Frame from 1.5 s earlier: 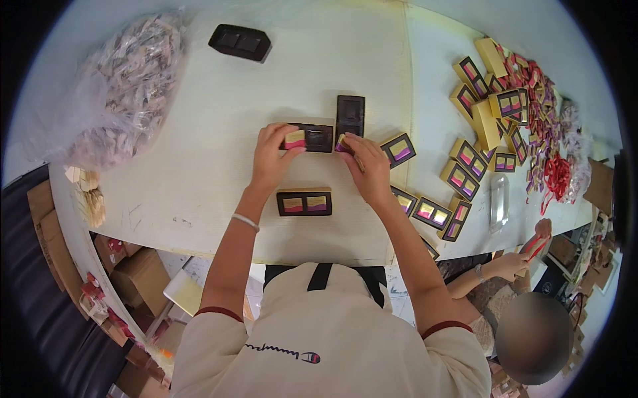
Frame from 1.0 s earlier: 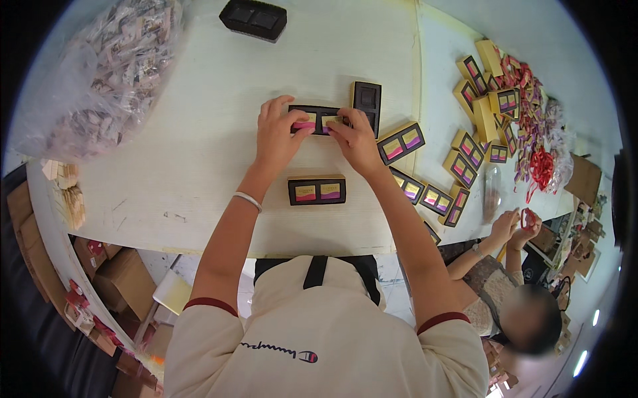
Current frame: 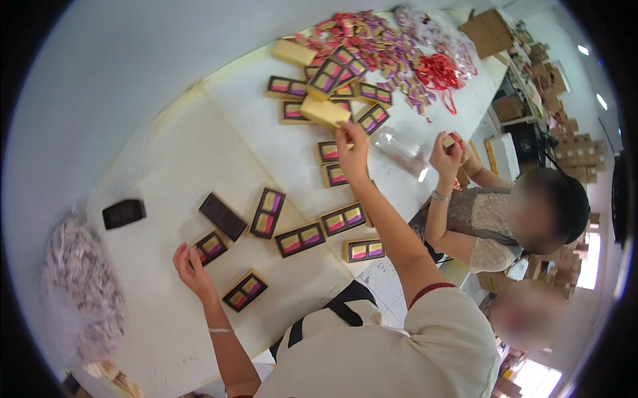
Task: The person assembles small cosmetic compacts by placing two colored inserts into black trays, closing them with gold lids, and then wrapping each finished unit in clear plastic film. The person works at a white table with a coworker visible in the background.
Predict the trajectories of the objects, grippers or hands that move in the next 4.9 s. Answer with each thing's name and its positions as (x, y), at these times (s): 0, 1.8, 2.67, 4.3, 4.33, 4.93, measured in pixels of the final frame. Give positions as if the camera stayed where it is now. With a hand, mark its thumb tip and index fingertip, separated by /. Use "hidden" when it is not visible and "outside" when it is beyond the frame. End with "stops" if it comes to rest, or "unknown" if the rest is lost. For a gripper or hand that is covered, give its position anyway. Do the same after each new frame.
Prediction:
gold box with black two-slot tray: (223, 216) (223, 216) (220, 210) (214, 208) (215, 208) (207, 215)
pink and gold square packet: hidden (204, 288) (211, 210) (201, 218) stops
purple and gold square packet: hidden (240, 274) (232, 216) (230, 199) (230, 198) (216, 216)
left hand: (194, 250)/(195, 248) (210, 289)/(208, 283) (215, 214)/(216, 205) (208, 216)/(195, 212) (207, 217)/(194, 212) (212, 223)/(200, 209)
right hand: (339, 133)/(339, 125) (251, 266)/(235, 250) (236, 212)/(233, 204) (230, 197)/(230, 186) (231, 198)/(230, 187) (224, 209)/(211, 204)

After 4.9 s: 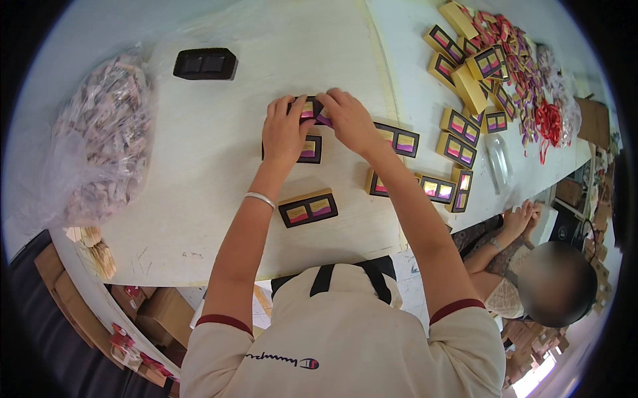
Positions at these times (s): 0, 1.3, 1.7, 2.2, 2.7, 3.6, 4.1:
gold box with black two-slot tray: (469, 90) (469, 90) (469, 90) (470, 91) (485, 115) (415, 79) (415, 79)
left hand: (310, 121)/(304, 100) (303, 108)/(303, 96) (276, 130)/(263, 101) (295, 178)/(275, 149) (312, 208)/(296, 185) (317, 205)/(302, 184) (318, 206)/(302, 185)
right hand: (332, 113)/(322, 101) (328, 113)/(337, 104) (367, 145)/(377, 132) (456, 102)/(477, 90) (492, 132)/(472, 121) (476, 161)/(485, 153) (485, 162)/(489, 158)

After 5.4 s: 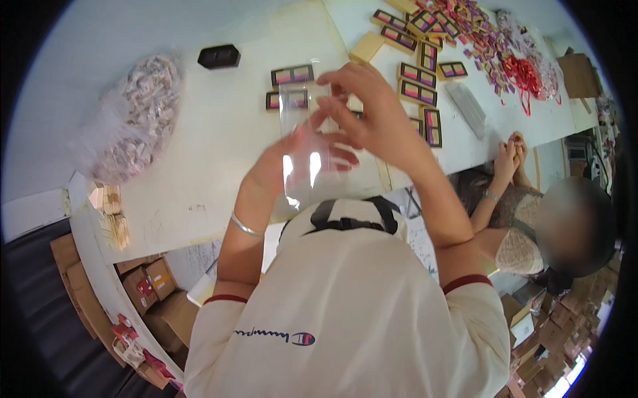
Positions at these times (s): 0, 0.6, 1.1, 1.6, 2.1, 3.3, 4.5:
clear plastic sleeve: (304, 139) (294, 152) (293, 159) (293, 140) (302, 99) (315, 114) (304, 114)
left hand: (294, 127)/(347, 104) (320, 164)/(326, 116) (323, 210)/(324, 132) (303, 164)/(289, 97) (296, 143)/(294, 95) (311, 145)/(317, 99) (307, 139)/(297, 95)
right hand: (327, 103)/(324, 83) (316, 118)/(305, 96) (319, 154)/(304, 120) (344, 146)/(333, 114) (336, 103)/(337, 67) (341, 102)/(339, 113) (310, 118)/(305, 115)

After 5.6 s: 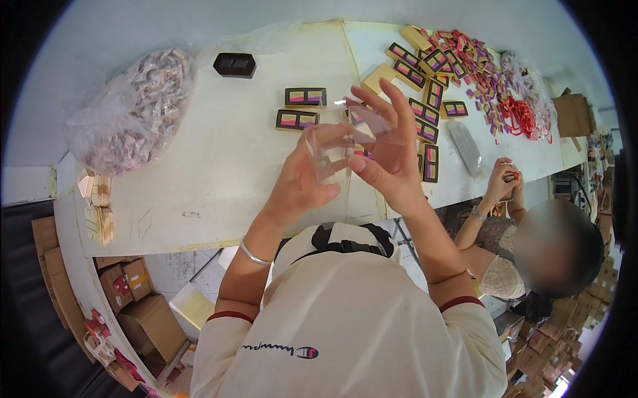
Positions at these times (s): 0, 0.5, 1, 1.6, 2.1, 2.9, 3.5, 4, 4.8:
clear plastic sleeve: (341, 147) (344, 155) (357, 147) (363, 174) (349, 176) (349, 183) (343, 188) (340, 190) (319, 160)
left hand: (339, 190)/(344, 126) (360, 188)/(327, 116) (382, 180)/(334, 103) (379, 204)/(354, 157) (370, 193)/(333, 125) (364, 206)/(359, 129) (368, 197)/(360, 126) (358, 185)/(337, 142) (280, 115)/(281, 97)
right hand: (347, 166)/(381, 81) (362, 179)/(399, 89) (414, 134)/(378, 86) (400, 162)/(388, 137) (378, 168)/(347, 152) (372, 173)/(349, 151) (373, 172)/(343, 156) (369, 173)/(358, 156) (350, 190)/(334, 134)

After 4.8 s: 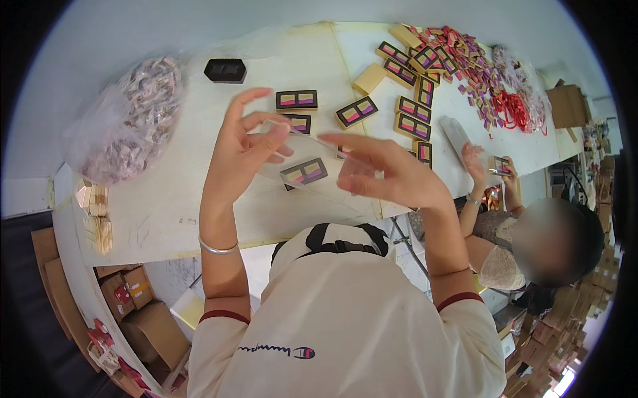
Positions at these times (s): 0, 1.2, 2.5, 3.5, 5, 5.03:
gold box with black two-slot tray: (290, 124) (290, 124) (317, 115) (397, 167) (386, 164) (386, 162)
pink and gold square packet: (278, 124) (278, 124) (318, 118) (379, 161) (364, 163) (364, 160)
purple and gold square packet: (298, 124) (298, 124) (335, 114) (411, 174) (406, 164) (407, 161)
clear plastic sleeve: (309, 164) (286, 157) (246, 169) (301, 157) (307, 175) (308, 175)
left hand: (269, 121)/(270, 104) (284, 170)/(281, 157) (241, 146)/(256, 169) (311, 159)/(313, 141) (300, 204)/(311, 140) (301, 205)/(313, 140)
right hand: (341, 193)/(324, 138) (291, 166)/(306, 107) (340, 141)/(339, 100) (400, 194)/(414, 161) (404, 189)/(409, 143) (406, 188)/(410, 141)

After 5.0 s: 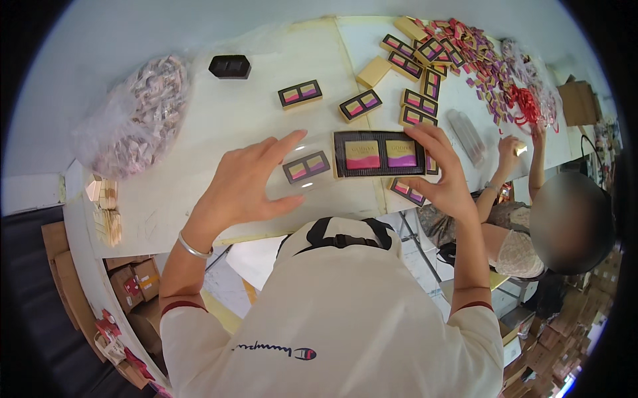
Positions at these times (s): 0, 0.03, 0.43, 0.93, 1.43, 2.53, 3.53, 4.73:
gold box with black two-slot tray: (380, 154) (379, 151) (396, 157) (392, 165) (389, 167) (397, 169) (376, 173) (344, 163)
pink and gold square packet: (362, 154) (361, 151) (379, 158) (376, 165) (370, 164) (379, 165) (348, 172) hidden
purple and gold square packet: (401, 153) (401, 150) (418, 152) (417, 161) (412, 161) (424, 152) (402, 152) hidden
clear plastic sleeve: (299, 167) (301, 167) (314, 169) (315, 176) (314, 183) (326, 189) (346, 185) (342, 169)
left hand: (293, 196)/(302, 132) (294, 197)/(304, 131) (298, 205)/(313, 132) (299, 216)/(321, 135) (296, 224)/(313, 148) (295, 237)/(315, 157) (300, 243)/(321, 149) (320, 148)/(347, 136)
right hand: (402, 181)/(404, 132) (404, 180)/(406, 130) (421, 182)/(421, 129) (417, 189)/(419, 137) (418, 193)/(416, 141) (438, 186)/(422, 132) (431, 199)/(405, 121) (372, 127)/(351, 96)

